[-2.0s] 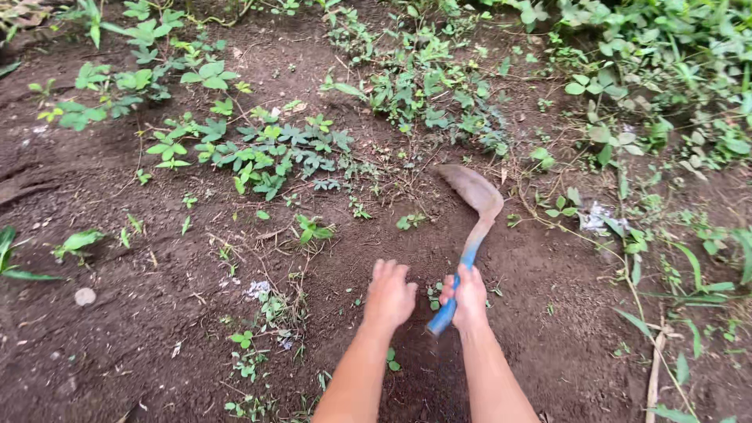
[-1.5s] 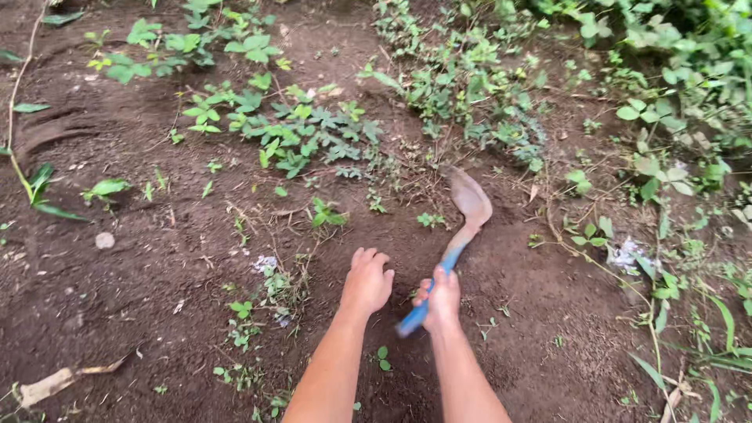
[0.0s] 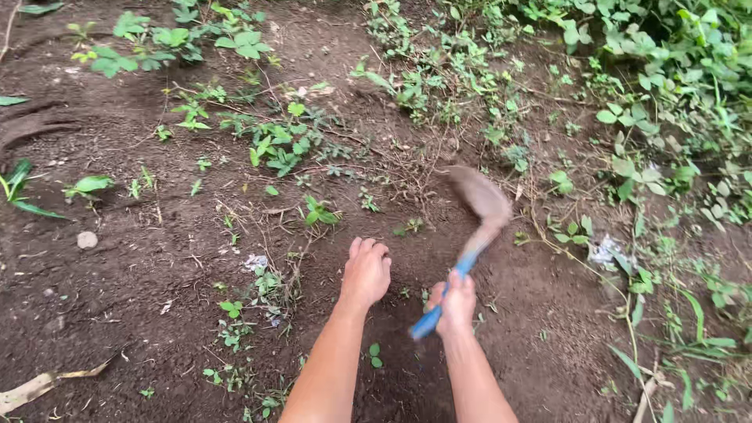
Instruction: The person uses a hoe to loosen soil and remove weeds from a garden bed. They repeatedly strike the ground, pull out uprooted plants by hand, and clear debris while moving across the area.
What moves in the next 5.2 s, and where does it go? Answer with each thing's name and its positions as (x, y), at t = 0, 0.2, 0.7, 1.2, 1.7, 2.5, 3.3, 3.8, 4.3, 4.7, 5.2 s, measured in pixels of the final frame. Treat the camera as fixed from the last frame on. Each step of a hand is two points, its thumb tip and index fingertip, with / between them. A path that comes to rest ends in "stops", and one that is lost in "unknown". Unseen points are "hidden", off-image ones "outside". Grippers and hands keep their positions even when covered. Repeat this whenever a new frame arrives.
blue-handled curved hand hoe: (477, 244) (441, 251) (390, 281) (475, 235) (423, 215) (468, 272) (392, 294) (465, 274) (375, 215) (417, 203) (337, 209)
long branching weed vine: (323, 135) (323, 135) (323, 135) (323, 135) (323, 135) (323, 135) (323, 135) (323, 135) (296, 149) (312, 126) (282, 164)
left hand: (388, 260)/(386, 250) (390, 261)/(389, 250) (384, 253)/(382, 244) (376, 254)/(374, 246) (374, 248)/(365, 232) (365, 248)/(356, 229) (369, 250)/(366, 238) (378, 252)/(373, 241) (412, 253)/(408, 239) (423, 250)/(421, 237) (297, 246)/(293, 234)
right hand: (455, 273)/(453, 279) (439, 274)/(435, 281) (390, 306)/(391, 309) (439, 251)/(437, 257) (402, 242)/(400, 245) (436, 307)/(432, 310) (382, 336)/(382, 342) (437, 302)/(436, 307) (391, 267)/(381, 261) (417, 251)/(408, 249) (335, 255)/(338, 261)

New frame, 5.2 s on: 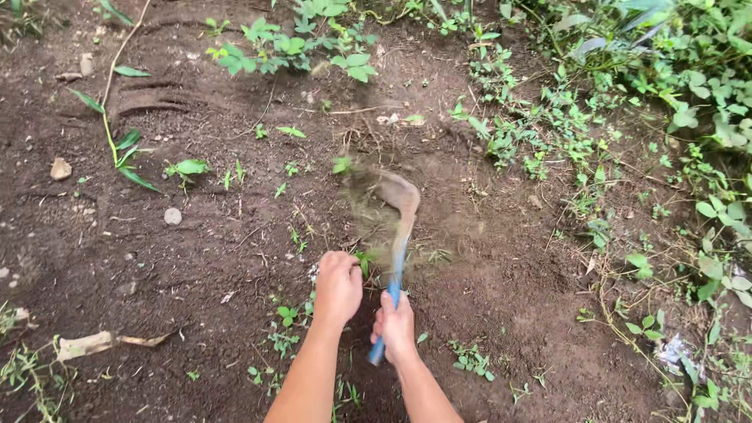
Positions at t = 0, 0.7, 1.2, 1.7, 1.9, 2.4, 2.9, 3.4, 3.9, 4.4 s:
blue-handled curved hand hoe: (401, 242) (457, 209) (451, 214) (405, 254) (305, 341) (373, 264) (291, 337) (407, 316) (433, 301) (375, 326)
long branching weed vine: (370, 194) (354, 210) (311, 212) (311, 212) (266, 262) (321, 223) (121, 354) (119, 343) stops
left hand: (357, 270)/(355, 258) (345, 267)/(338, 270) (324, 284)/(317, 275) (351, 261)/(352, 248) (371, 264)/(372, 252) (349, 263)/(339, 243) (366, 263)/(360, 245) (358, 267)/(351, 254) (359, 273)/(353, 261) (360, 273)/(354, 261)
right hand: (390, 287)/(391, 293) (429, 255)/(425, 262) (413, 260)/(414, 267) (394, 306)/(395, 314) (324, 399)/(329, 387) (362, 319)/(362, 325) (319, 387)/(319, 383) (389, 356)/(392, 369) (420, 329)/(410, 342) (370, 367)/(369, 384)

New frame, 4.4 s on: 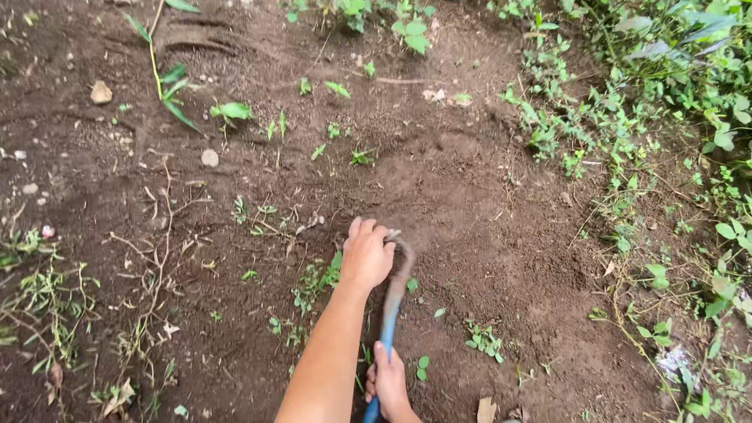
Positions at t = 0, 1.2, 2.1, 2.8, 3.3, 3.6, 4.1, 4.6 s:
blue-handled curved hand hoe: (392, 303) (380, 198) (349, 206) (348, 162) (334, 185) (328, 219) (311, 313) (409, 245)
left hand: (390, 248)/(385, 236) (371, 240)/(359, 224) (372, 239)/(361, 228) (356, 236)/(340, 217) (369, 237)/(359, 222) (368, 235)/(361, 222) (384, 240)/(378, 230) (378, 239)/(370, 229)
right hand: (382, 342)/(379, 357) (388, 238)/(382, 249) (375, 252)/(362, 254) (351, 210)/(344, 215) (355, 256)/(343, 257) (379, 302)/(375, 296) (355, 324)/(358, 329) (393, 304)/(396, 308)

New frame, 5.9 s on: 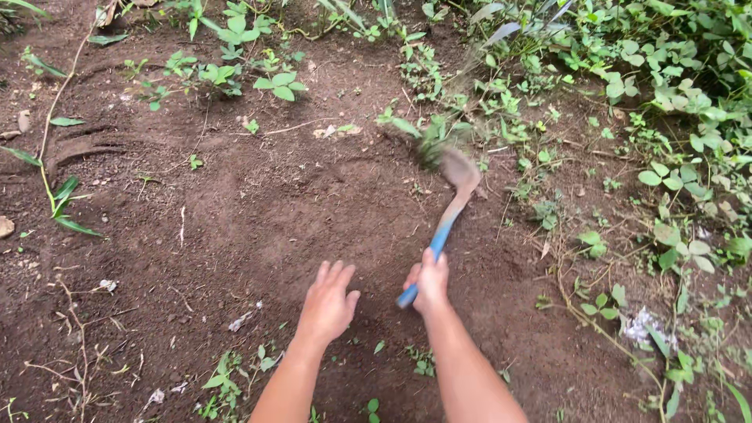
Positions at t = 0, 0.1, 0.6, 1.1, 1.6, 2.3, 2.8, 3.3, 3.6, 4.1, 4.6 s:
blue-handled curved hand hoe: (450, 217) (450, 217) (448, 223) (437, 227) (458, 224) (435, 205) (439, 185) (439, 153) (407, 155) (464, 197) (495, 200)
left hand: (356, 296)/(349, 268) (375, 292)/(368, 264) (413, 299)/(407, 270) (427, 283)/(420, 265) (446, 224)/(443, 215) (417, 189)/(397, 150) (419, 189)/(417, 174) (429, 178)/(431, 155) (431, 181)/(434, 171) (434, 193)/(436, 179) (449, 200)/(449, 188)
right hand: (435, 246)/(432, 252) (435, 249)/(432, 254) (426, 262)/(423, 265) (410, 258)/(409, 261) (440, 256)/(433, 263) (417, 231)/(414, 238) (417, 218)/(411, 224) (420, 183)/(401, 182) (402, 200)/(391, 205) (442, 224)/(437, 232) (465, 221)/(459, 231)

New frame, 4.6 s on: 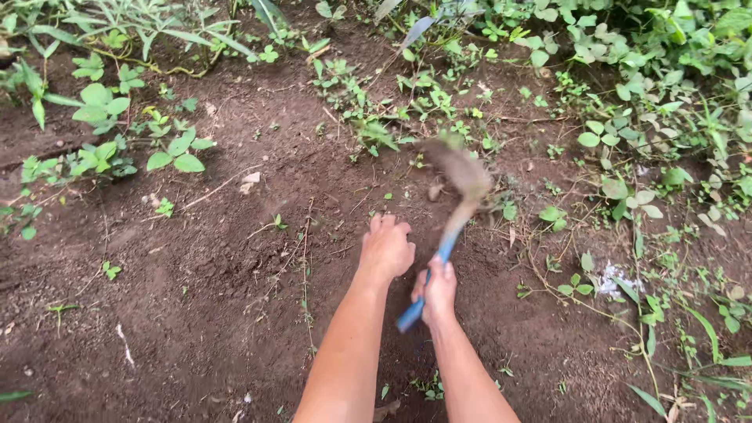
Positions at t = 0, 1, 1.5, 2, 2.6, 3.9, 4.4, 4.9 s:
blue-handled curved hand hoe: (455, 226) (408, 236) (411, 235) (547, 270) (543, 275) (506, 273) (543, 277) (495, 271)
left hand: (410, 245)/(405, 229) (437, 312)/(445, 300) (445, 339)/(450, 329) (452, 308)/(452, 295) (420, 285)/(421, 275) (431, 263)/(430, 259) (412, 268)/(410, 261) (414, 267)/(414, 261)
right hand: (432, 256)/(428, 267) (398, 281)/(397, 282) (415, 277)/(414, 275) (510, 285)/(506, 292) (513, 284)/(502, 288) (486, 288)/(480, 294) (516, 301)/(511, 306) (471, 306)/(463, 309)

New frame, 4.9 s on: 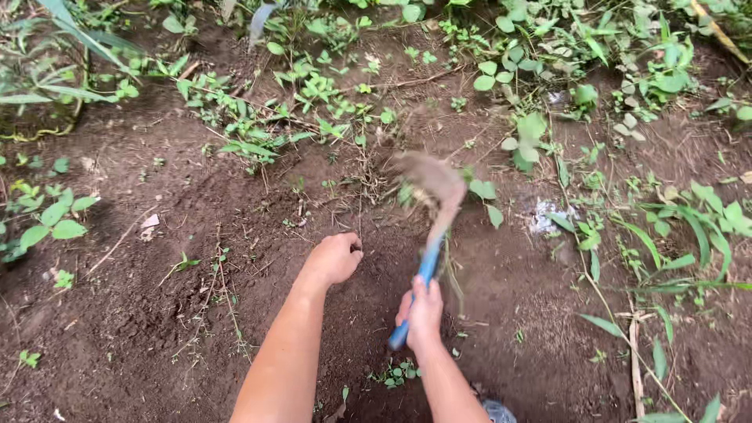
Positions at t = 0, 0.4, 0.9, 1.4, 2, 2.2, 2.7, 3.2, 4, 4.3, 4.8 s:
blue-handled curved hand hoe: (437, 235) (466, 229) (455, 237) (410, 269) (421, 261) (281, 305) (424, 218) (403, 195) (385, 147) (375, 152) (340, 188)
left hand: (359, 254)/(358, 248) (353, 254)/(352, 247) (360, 255)/(359, 248) (375, 229)/(376, 227) (356, 233)/(357, 229) (371, 231)/(371, 228) (364, 231)/(363, 230) (361, 223)/(362, 224) (351, 217)/(353, 217) (354, 216)/(354, 217) (349, 208)/(351, 209)
right hand: (422, 274)/(417, 279) (448, 258)/(442, 265) (435, 274)/(428, 280) (389, 317)/(388, 329) (400, 298)/(395, 307) (317, 354)/(319, 362) (408, 260)/(401, 267) (396, 235)/(391, 241) (384, 183)/(384, 190) (370, 187)/(368, 195) (353, 234)/(348, 239)

